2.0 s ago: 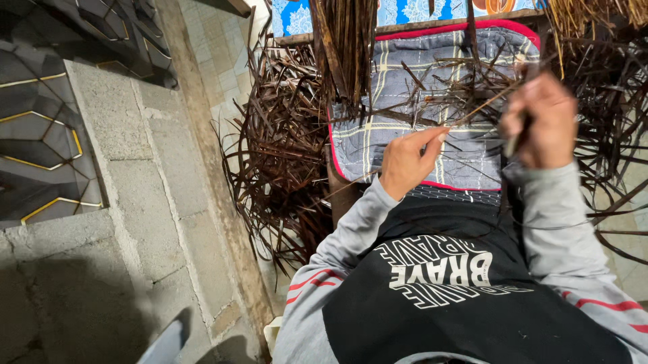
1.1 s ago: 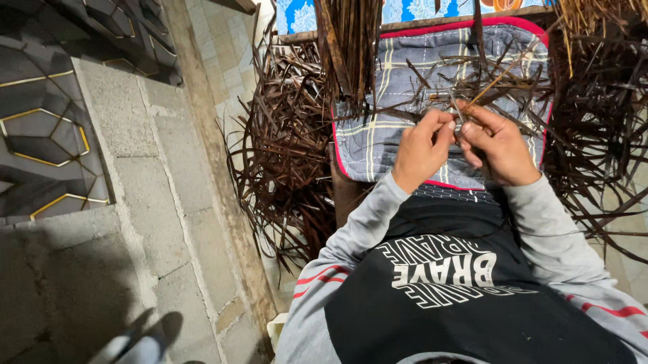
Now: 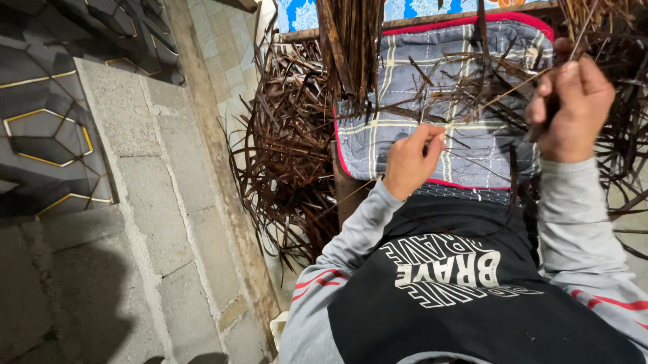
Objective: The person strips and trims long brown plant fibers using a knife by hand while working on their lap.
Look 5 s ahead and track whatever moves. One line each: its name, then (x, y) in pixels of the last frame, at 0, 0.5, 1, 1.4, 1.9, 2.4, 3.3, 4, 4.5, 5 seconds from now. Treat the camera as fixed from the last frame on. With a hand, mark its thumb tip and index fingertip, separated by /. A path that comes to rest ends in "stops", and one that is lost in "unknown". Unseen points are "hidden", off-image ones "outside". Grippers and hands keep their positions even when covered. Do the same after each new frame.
small knife with pale handle: (563, 76) (474, 126) (449, 128) (534, 104) (449, 124) (492, 101) (453, 121) (470, 121) (474, 131) (552, 69)
thin tan plant fiber rib: (501, 97) (484, 85) (478, 91) (492, 96) (486, 72) (471, 82) (479, 83) (480, 84) (480, 69) (480, 88)
left hand: (440, 136)/(441, 132) (435, 132)/(436, 128) (440, 128)/(438, 125) (444, 136)/(442, 133) (438, 123)/(438, 124) (433, 125)/(432, 124) (437, 125)/(439, 120) (426, 129)/(433, 122) (427, 127)/(430, 119) (423, 131)/(426, 125)
right hand: (561, 61)/(556, 64) (473, 111)/(471, 118) (451, 132)/(443, 112) (532, 71)/(525, 76) (451, 131)/(439, 106) (496, 92)/(488, 93) (455, 121)/(443, 106) (469, 108)/(463, 117) (473, 113)/(468, 113) (550, 56)/(539, 39)

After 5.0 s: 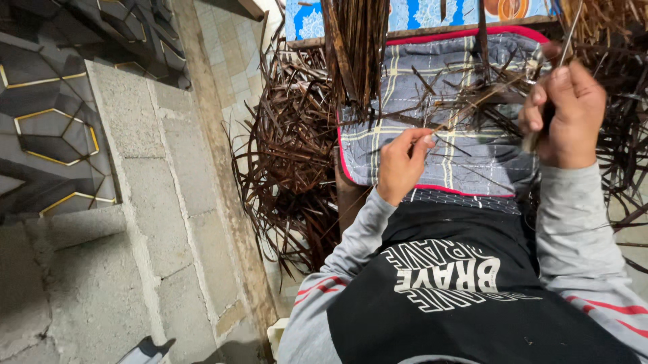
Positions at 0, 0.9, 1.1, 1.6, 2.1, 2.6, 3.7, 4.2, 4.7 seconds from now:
small knife with pale handle: (554, 81) (471, 145) (534, 107) (520, 119) (528, 118) (541, 118) hidden (532, 98) hidden
thin tan plant fiber rib: (484, 98) (491, 93) (497, 93) (536, 90) (542, 87) (554, 87) (520, 93) hidden hidden
left hand: (427, 138)/(430, 133) (437, 132)/(442, 127) (432, 137)/(436, 133) (436, 139)/(441, 135) (440, 138)/(445, 135) (440, 137)/(444, 134) (357, 98)/(368, 98) (390, 59)/(370, 34) (388, 82)/(389, 54)
right hand: (552, 68)/(541, 52) (476, 138)/(461, 117) (536, 101)/(514, 81) (521, 115)/(500, 92) (531, 113)/(506, 92) (547, 113)/(522, 90) unknown

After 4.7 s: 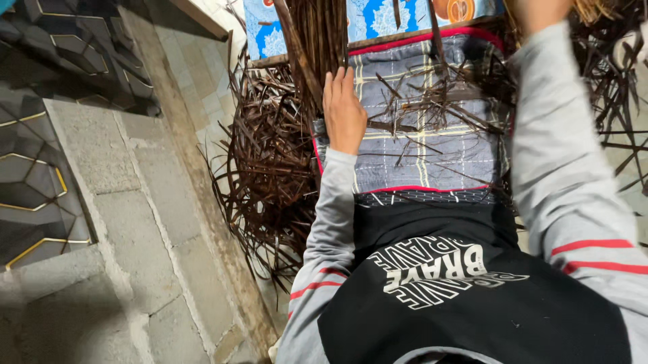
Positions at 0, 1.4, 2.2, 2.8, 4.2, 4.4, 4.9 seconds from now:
small knife with pale handle: hidden (399, 104) (421, 126) (426, 131) (435, 122) (439, 122) (440, 118)
left hand: (350, 93)/(347, 66) (407, 102)/(401, 100) (446, 122)/(431, 109) (447, 133)/(453, 102) (353, 78)/(337, 56) (334, 82)/(327, 51) (323, 65)/(312, 56)
right hand: outside (436, 114)/(432, 103) (418, 139)/(437, 87) (421, 144)/(423, 127) (431, 129)/(430, 130) (435, 127)/(433, 129) (437, 121)/(433, 124)

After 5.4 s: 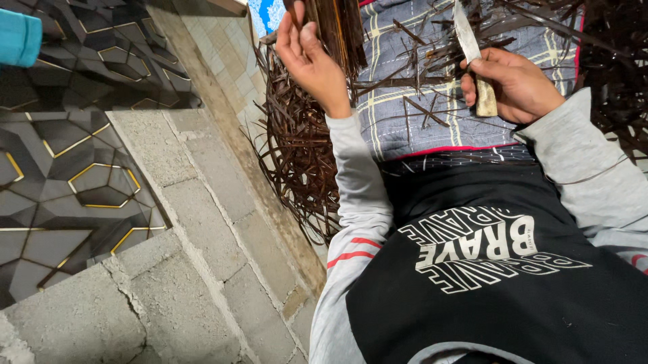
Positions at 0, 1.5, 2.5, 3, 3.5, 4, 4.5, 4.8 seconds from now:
small knife with pale handle: (474, 59) (497, 57) (453, 85) (461, 106) (461, 96) (472, 86) (501, 67) (558, 54)
long brown palm leaf strip: hidden (422, 31) (495, 46) (500, 57) (501, 57) (514, 54) (512, 53) (483, 65)
left hand: (306, 31)/(290, 19) (429, 74)/(432, 67) (442, 92)/(450, 87) (443, 99)/(461, 106) (446, 96)/(455, 108) (447, 106)/(449, 112) (440, 101)/(446, 87) (406, 110)/(419, 105)
right hand: (471, 63)/(466, 67) (508, 67)/(475, 39) (463, 105)/(450, 83) (469, 119)/(457, 107) (459, 111)/(458, 89) (471, 109)/(474, 56) (493, 77)/(502, 35) (543, 43)/(546, 32)

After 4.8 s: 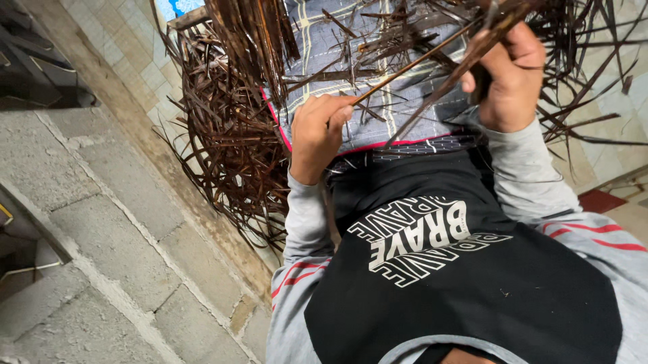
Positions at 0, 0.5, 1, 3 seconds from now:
small knife with pale handle: (484, 51) (461, 56) (460, 61) (566, 31)
long brown palm leaf strip: (420, 59) (413, 64) (417, 67) (370, 75)
left hand: (349, 105)/(359, 99) (360, 98)/(364, 94) (378, 96)/(377, 92) (337, 99)/(349, 89)
right hand: (472, 39)/(473, 28) (451, 56)/(450, 52) (452, 55)/(449, 22) outside

